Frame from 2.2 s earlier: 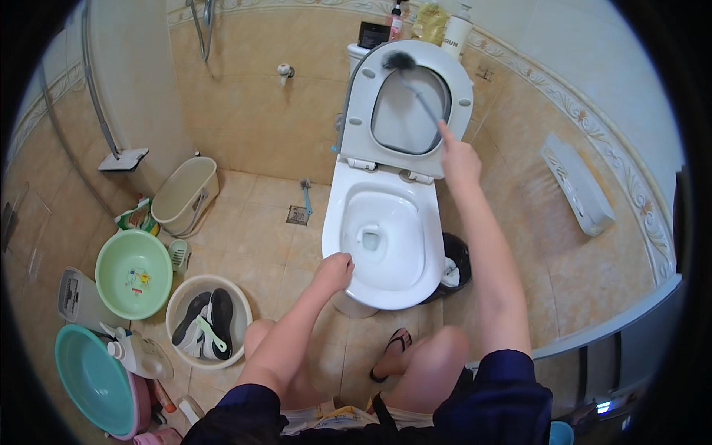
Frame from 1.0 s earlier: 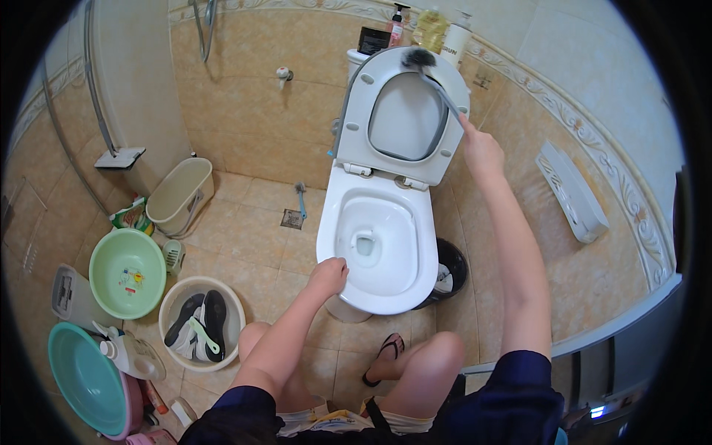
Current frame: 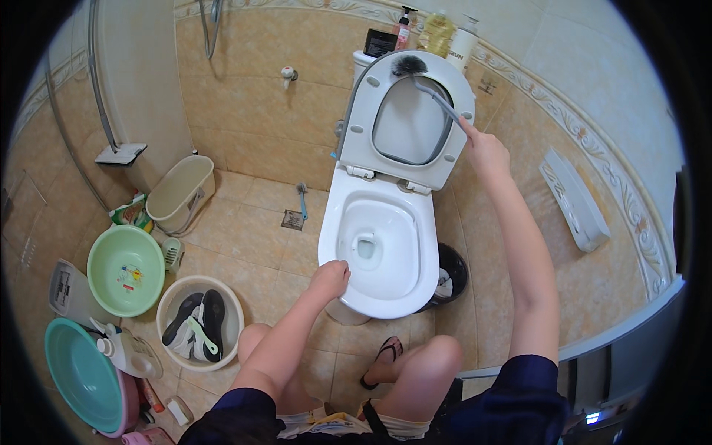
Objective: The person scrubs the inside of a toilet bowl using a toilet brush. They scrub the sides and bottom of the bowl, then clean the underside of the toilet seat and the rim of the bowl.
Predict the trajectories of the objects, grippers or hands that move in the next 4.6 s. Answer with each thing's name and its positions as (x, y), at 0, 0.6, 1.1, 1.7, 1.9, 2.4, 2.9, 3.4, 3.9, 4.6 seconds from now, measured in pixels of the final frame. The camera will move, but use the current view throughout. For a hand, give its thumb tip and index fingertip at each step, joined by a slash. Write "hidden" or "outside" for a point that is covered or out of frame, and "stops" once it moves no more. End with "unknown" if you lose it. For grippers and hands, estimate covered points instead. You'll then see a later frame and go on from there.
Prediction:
gray toilet brush with dark bristles: (439, 100) (424, 97) (424, 95) (436, 101) (443, 94) (479, 115) (481, 113) (466, 106) (465, 107) (488, 129)
left hand: (348, 273)/(343, 274) (357, 243)/(352, 244) (386, 209)/(383, 210) (378, 220)/(374, 220) (373, 220)/(370, 222) (381, 223)/(377, 224) (407, 231)/(402, 232) (435, 241)/(433, 239) (441, 224)/(440, 195) (439, 227)/(437, 234)
right hand: (472, 140)/(459, 121) (459, 132)/(444, 116) (466, 130)/(452, 113) (469, 130)/(457, 115) (472, 127)/(462, 113) (499, 151)/(493, 135) (499, 153)/(495, 135) (486, 149)/(481, 130) (484, 149)/(480, 129) (503, 168)/(499, 150)

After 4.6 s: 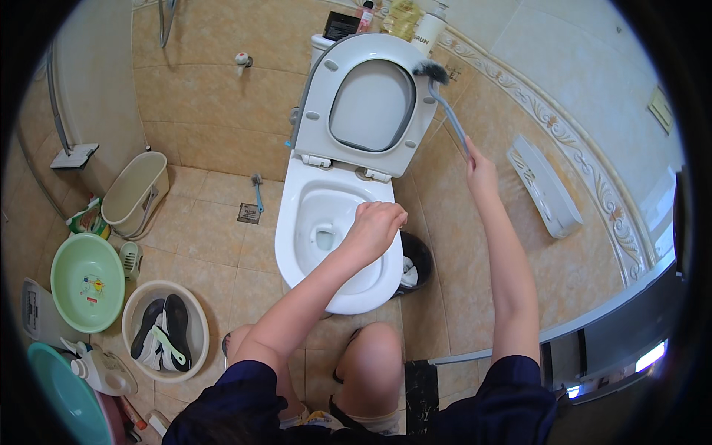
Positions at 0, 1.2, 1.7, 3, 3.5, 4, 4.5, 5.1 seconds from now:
gray toilet brush with dark bristles: (451, 115) (441, 105) (445, 110) (417, 91) (406, 89) (448, 131) (445, 141) (443, 132)
left hand: (401, 217)/(399, 224) (395, 223)/(393, 231) (393, 217)/(391, 223) (386, 209)/(384, 214) (383, 209)/(381, 215) (390, 219)/(387, 223) (394, 224)/(391, 230) (393, 225)/(391, 230)
right hand: (467, 154)/(463, 136) (456, 148)/(452, 127) (459, 152)/(456, 131) (443, 134)/(437, 114) (432, 130)/(425, 113) (460, 172)/(459, 154) (453, 182)/(453, 164) (451, 172)/(452, 153)

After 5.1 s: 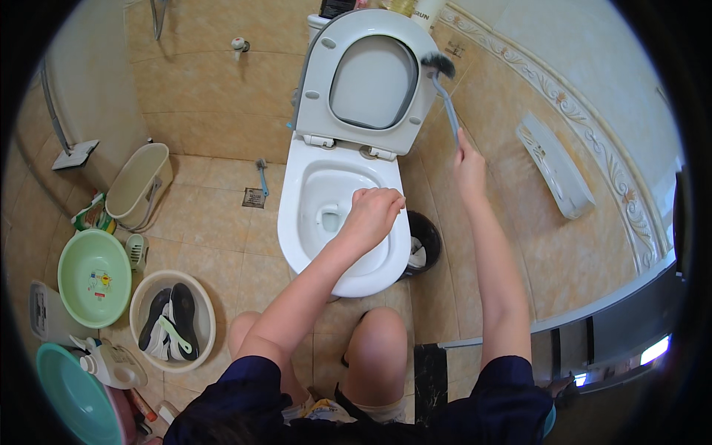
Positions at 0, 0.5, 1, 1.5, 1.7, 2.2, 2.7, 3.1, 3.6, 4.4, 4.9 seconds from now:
gray toilet brush with dark bristles: (449, 108) (456, 111) (446, 126) (432, 123) (430, 134) (442, 120) (444, 131) (439, 138) (440, 139) (442, 123) (436, 138)
right hand: (458, 149)/(459, 130) (470, 157)/(467, 132) (454, 171)/(455, 149) (434, 152)/(435, 141) (429, 164)/(430, 152) (444, 162)/(448, 145) (452, 181)/(453, 157) (443, 182)/(445, 161) (446, 181)/(448, 163) (444, 163)/(447, 148) (439, 176)/(441, 161)

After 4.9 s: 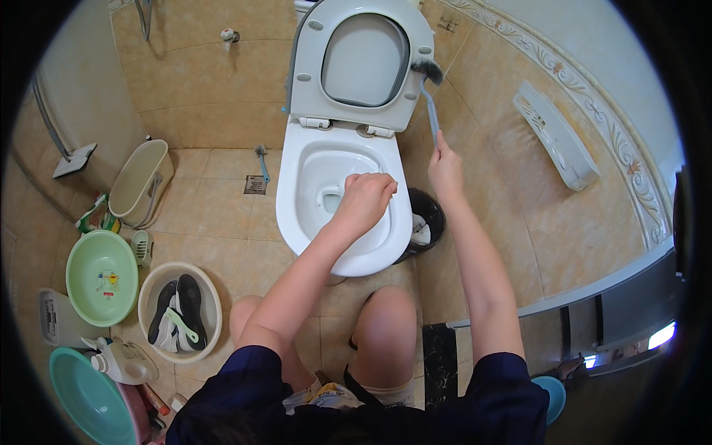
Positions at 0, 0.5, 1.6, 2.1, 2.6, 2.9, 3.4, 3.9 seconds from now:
gray toilet brush with dark bristles: (432, 111) (416, 161) (372, 200) (366, 210) (347, 206) (345, 209) (358, 207) (346, 205)
left hand: (391, 187)/(387, 193) (347, 193)/(343, 197) (318, 209)/(314, 211) (312, 215)/(306, 218) (312, 223)/(307, 225) (314, 225)/(309, 226) stops
right hand: (437, 149)/(438, 135) (434, 190)/(430, 178) (382, 185)/(379, 195) (380, 188)/(380, 207) (352, 209)/(356, 209) (346, 218)/(352, 218) (365, 192)/(369, 197) (343, 207)/(341, 204)

